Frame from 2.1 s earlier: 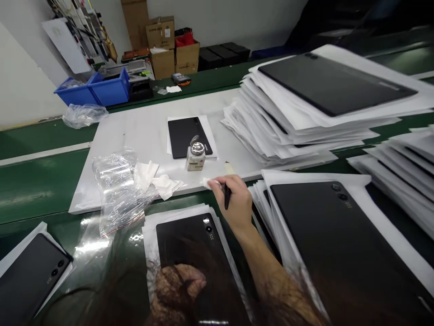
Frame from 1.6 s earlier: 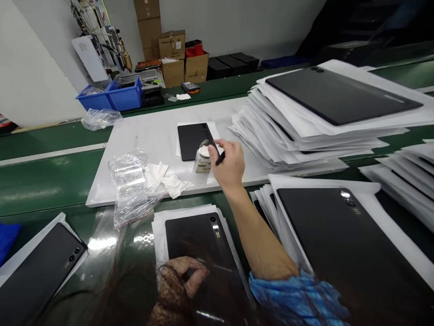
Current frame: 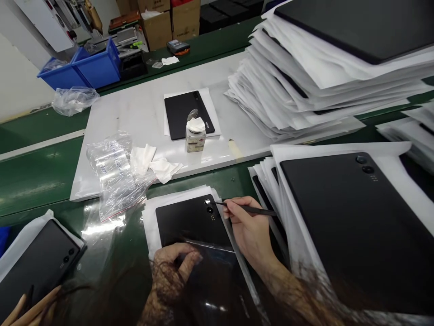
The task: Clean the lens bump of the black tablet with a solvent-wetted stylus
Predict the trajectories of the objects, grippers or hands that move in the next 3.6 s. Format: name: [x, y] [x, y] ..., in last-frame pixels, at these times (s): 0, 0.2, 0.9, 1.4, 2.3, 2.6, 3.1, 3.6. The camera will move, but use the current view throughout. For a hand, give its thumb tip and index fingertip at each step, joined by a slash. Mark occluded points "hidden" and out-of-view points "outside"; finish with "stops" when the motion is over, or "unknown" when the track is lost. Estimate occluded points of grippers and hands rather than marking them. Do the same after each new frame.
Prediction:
black tweezers: [250, 209] [246, 210] [245, 210] [245, 210] [276, 243] [271, 244] [261, 238] [273, 249]
right hand: [222, 199]/[234, 208] [221, 196]/[231, 205] [218, 197]/[229, 208] [217, 197]/[228, 208] [250, 233]/[237, 235] [231, 243]/[238, 249] [224, 246]/[238, 246] [237, 254]/[248, 263]

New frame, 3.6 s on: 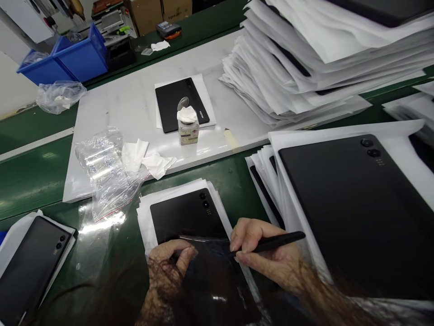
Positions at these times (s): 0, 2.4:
black tweezers: [270, 243] [233, 210]
right hand: [232, 250]/[244, 258] [224, 195]/[203, 196]

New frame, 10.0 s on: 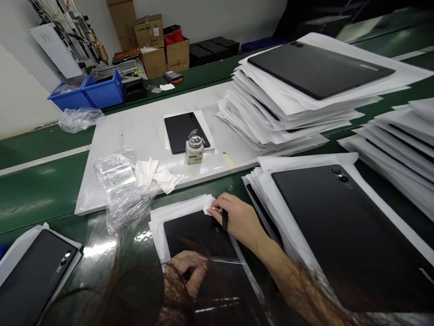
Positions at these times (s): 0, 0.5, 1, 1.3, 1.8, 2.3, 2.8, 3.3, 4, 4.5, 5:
black tweezers: [224, 218] [218, 142] [246, 181] [276, 243] [250, 264] [257, 251] [264, 239] [269, 243] [246, 222] stops
small white wipe: [208, 206] [201, 139] [197, 139] stops
clear plastic film sheet: [218, 288] [211, 278] [204, 269] [212, 279] [214, 285] [215, 288] [215, 294] [217, 294] [221, 288] [221, 284] [221, 285]
right hand: [211, 206]/[211, 213] [202, 135]/[204, 141] [224, 159]/[209, 161] [241, 237]/[244, 245] [208, 256]/[217, 259] unknown

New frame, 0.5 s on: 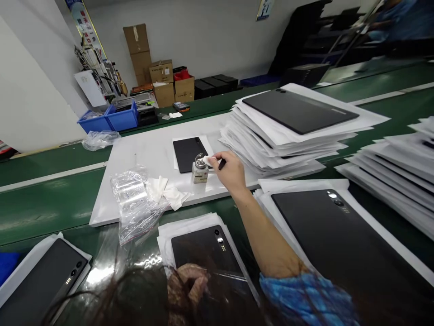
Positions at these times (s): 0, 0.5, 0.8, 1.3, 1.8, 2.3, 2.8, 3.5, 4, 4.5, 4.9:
black tweezers: [222, 164] [247, 199] [277, 259] [255, 281] [260, 268] [266, 256] [270, 259] [250, 241] [251, 244] [250, 244] [263, 247]
clear plastic film sheet: [217, 296] [211, 286] [218, 296] [220, 301] [221, 305] [222, 312] [223, 312] [227, 308] [227, 302] [227, 303] [227, 306]
right hand: [208, 157]/[209, 162] [227, 179]/[214, 180] [244, 252]/[248, 262] [214, 271]/[223, 275] unknown

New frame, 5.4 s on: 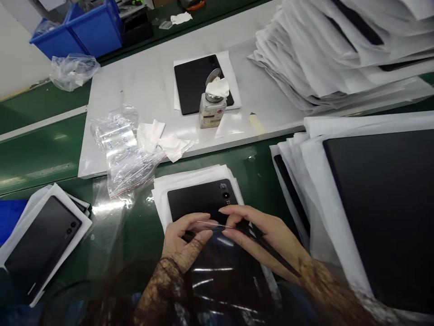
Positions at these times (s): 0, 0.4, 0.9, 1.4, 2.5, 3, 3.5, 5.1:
black tweezers: [268, 247] [275, 236] [270, 237] [286, 210] [271, 207] [275, 207] [261, 222] [214, 194]
clear plastic film sheet: [218, 267] [217, 269] [217, 269] [223, 266] [231, 263] [230, 265] [231, 264] hidden
left hand: [210, 230]/[210, 218] [212, 229]/[214, 227] [212, 230]/[214, 228] [213, 229]/[214, 230] stops
right hand: [221, 223]/[215, 208] [224, 230]/[236, 236] [219, 228]/[228, 241] [249, 197]/[263, 207] [241, 192]/[253, 203] [250, 193]/[256, 202] [242, 204]/[222, 201] [202, 176]/[201, 188]

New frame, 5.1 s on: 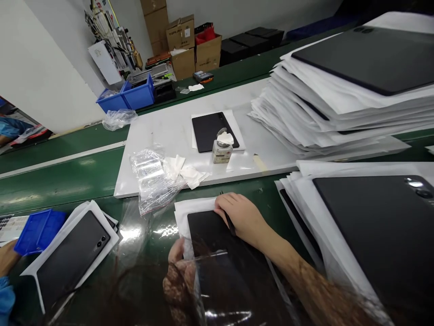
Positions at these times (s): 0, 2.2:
black tweezers: [229, 222] [264, 138]
black tablet: [231, 267] [420, 211]
right hand: [217, 204]/[217, 215] [247, 133]/[242, 136]

